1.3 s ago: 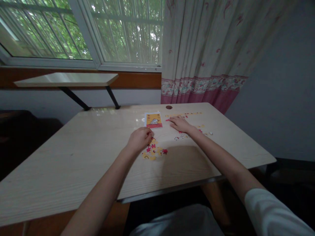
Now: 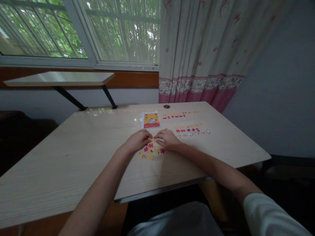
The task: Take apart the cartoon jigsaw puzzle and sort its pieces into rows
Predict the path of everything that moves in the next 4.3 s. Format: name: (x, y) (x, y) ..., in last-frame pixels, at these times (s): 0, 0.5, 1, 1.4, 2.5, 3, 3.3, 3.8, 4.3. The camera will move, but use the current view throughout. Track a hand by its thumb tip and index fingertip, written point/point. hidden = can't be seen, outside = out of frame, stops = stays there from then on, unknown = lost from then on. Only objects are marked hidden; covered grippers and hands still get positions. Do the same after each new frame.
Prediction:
yellow jigsaw piece: (153, 140) (153, 140) (153, 140) (154, 134) (151, 135) (157, 134) (157, 133) (156, 136) (167, 123)
left hand: (150, 140)/(153, 140) (149, 141)/(153, 140) (150, 141)/(153, 140) (155, 134)/(152, 134) (150, 134)/(151, 134) (156, 135)/(156, 133) (156, 135)/(154, 132) (156, 134)/(154, 129) (148, 127)/(147, 126)
right hand: (156, 141)/(154, 139) (155, 141)/(155, 139) (155, 141)/(155, 140) (155, 135)/(156, 133) (160, 145)/(159, 143) (159, 136)/(158, 136) (158, 137)/(157, 132) (158, 139)/(156, 133) (169, 127)/(167, 121)

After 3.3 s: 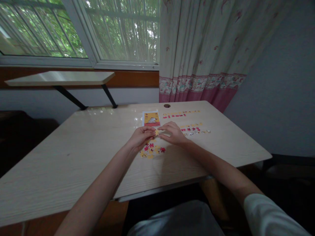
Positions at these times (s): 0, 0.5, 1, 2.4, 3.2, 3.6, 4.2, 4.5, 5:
yellow jigsaw piece: (157, 132) (157, 135) (167, 122) (172, 129) stops
yellow and red jigsaw piece: hidden hidden (147, 139) (147, 139) (147, 139) (148, 138) (148, 139) (148, 139) (157, 135)
left hand: (156, 134)/(155, 131) (157, 133)/(154, 128) (148, 127)/(147, 126) (145, 136)/(145, 136) (144, 142)/(146, 140) (145, 141)/(148, 140) (147, 143)/(148, 141) (148, 143)/(148, 141) (156, 137)/(153, 132)
right hand: (159, 136)/(157, 131) (159, 138)/(156, 133) (169, 126)/(167, 121) (171, 130)/(170, 128) (157, 144)/(155, 143) (157, 144)/(155, 143) (157, 144)/(156, 142) (158, 144)/(156, 142) (157, 138)/(157, 134)

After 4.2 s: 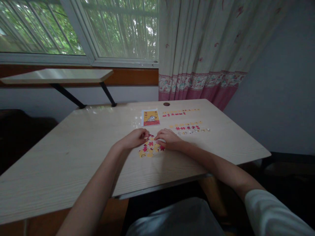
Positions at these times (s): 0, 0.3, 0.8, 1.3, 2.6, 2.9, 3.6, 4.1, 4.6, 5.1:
yellow and red jigsaw piece: (147, 138) (147, 138) (156, 133) (164, 123) (181, 113) (189, 113) stops
left hand: (146, 141)/(148, 140) (147, 141)/(148, 139) (155, 135)/(152, 131) (153, 130)/(151, 126) (150, 130)/(150, 129) unknown
right hand: (157, 143)/(155, 141) (157, 142)/(155, 141) (157, 137)/(156, 133) (165, 126)/(165, 122) (183, 113)/(182, 111) (189, 114)/(189, 113) (185, 113)/(184, 112) (156, 142)/(153, 139) (156, 142)/(154, 140) (158, 140)/(156, 139)

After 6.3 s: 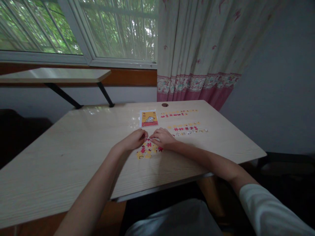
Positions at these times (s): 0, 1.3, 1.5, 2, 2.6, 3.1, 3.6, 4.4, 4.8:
red jigsaw piece with pale patch: (148, 139) (156, 130) (166, 120) (170, 127) (170, 132) stops
yellow jigsaw piece: (154, 140) (154, 140) (154, 140) (154, 140) (154, 140) (154, 140) (155, 139) (156, 136) (172, 119)
left hand: (144, 140)/(147, 140) (154, 133)/(154, 129) (150, 132)/(150, 129) (140, 133)/(140, 133) (141, 134)/(140, 135) (150, 140)/(148, 139) (151, 140)/(152, 139) (153, 136)/(152, 139) (142, 137)/(142, 139)
right hand: (150, 141)/(150, 139) (159, 132)/(158, 128) (168, 123)/(166, 119) (172, 126)/(172, 124) (172, 131)/(172, 129) (156, 141)/(156, 138) (156, 141)/(156, 139) (157, 138)/(156, 135) (173, 121)/(174, 117)

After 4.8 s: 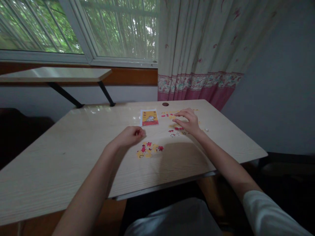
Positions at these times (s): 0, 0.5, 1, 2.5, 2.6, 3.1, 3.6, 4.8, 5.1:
yellow jigsaw piece: (173, 118) (172, 118) (203, 120) stops
red jigsaw piece: (160, 148) (160, 148) (160, 148) (166, 146) (167, 146) (168, 147) (169, 146) (158, 134) (158, 133)
bunch of yellow and red jigsaw pieces: (147, 150) (147, 150) (147, 150) (151, 150) (151, 149) (149, 146) (148, 143) stops
left hand: (143, 136)/(142, 138) (141, 137)/(142, 139) (141, 137)/(141, 139) (155, 159)/(159, 144) (156, 156)/(159, 143) (157, 142)/(159, 137) (150, 129)/(153, 129) (155, 135)/(155, 136) (157, 135)/(155, 136)
right hand: (173, 120)/(174, 117) (173, 121)/(173, 117) (204, 120)/(205, 119) (168, 148)/(167, 147) (170, 148)/(167, 147) (172, 148)/(167, 147) (173, 149)/(169, 148) (160, 137)/(158, 130) (160, 136)/(159, 130)

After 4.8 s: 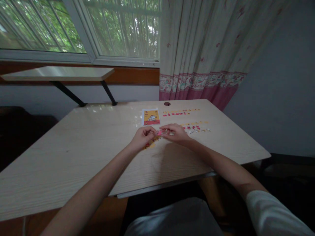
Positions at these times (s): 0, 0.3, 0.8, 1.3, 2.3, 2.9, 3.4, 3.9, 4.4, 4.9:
red jigsaw piece: (159, 133) (160, 132) (174, 116) (193, 113) (192, 113) (192, 113) (192, 113) (192, 113) (192, 113) hidden
yellow jigsaw piece: hidden hidden hidden hidden (156, 145) (161, 145) (158, 140) (157, 134) (169, 120) (171, 118)
left hand: (157, 134)/(156, 135) (158, 134)/(157, 136) (144, 139)/(139, 141) (142, 145)/(137, 144) (144, 142)/(142, 143) (146, 138)/(145, 141) (155, 144)/(155, 147) (154, 137)/(154, 140) (143, 130)/(142, 132) (142, 133)/(141, 136)
right hand: (161, 136)/(160, 130) (162, 135)/(160, 130) (175, 118)/(174, 113) (192, 114)/(193, 113) (159, 148)/(156, 147) (162, 148)/(162, 146) (160, 142)/(160, 141) (159, 138)/(158, 133) (171, 123)/(169, 119) (173, 120)/(172, 116)

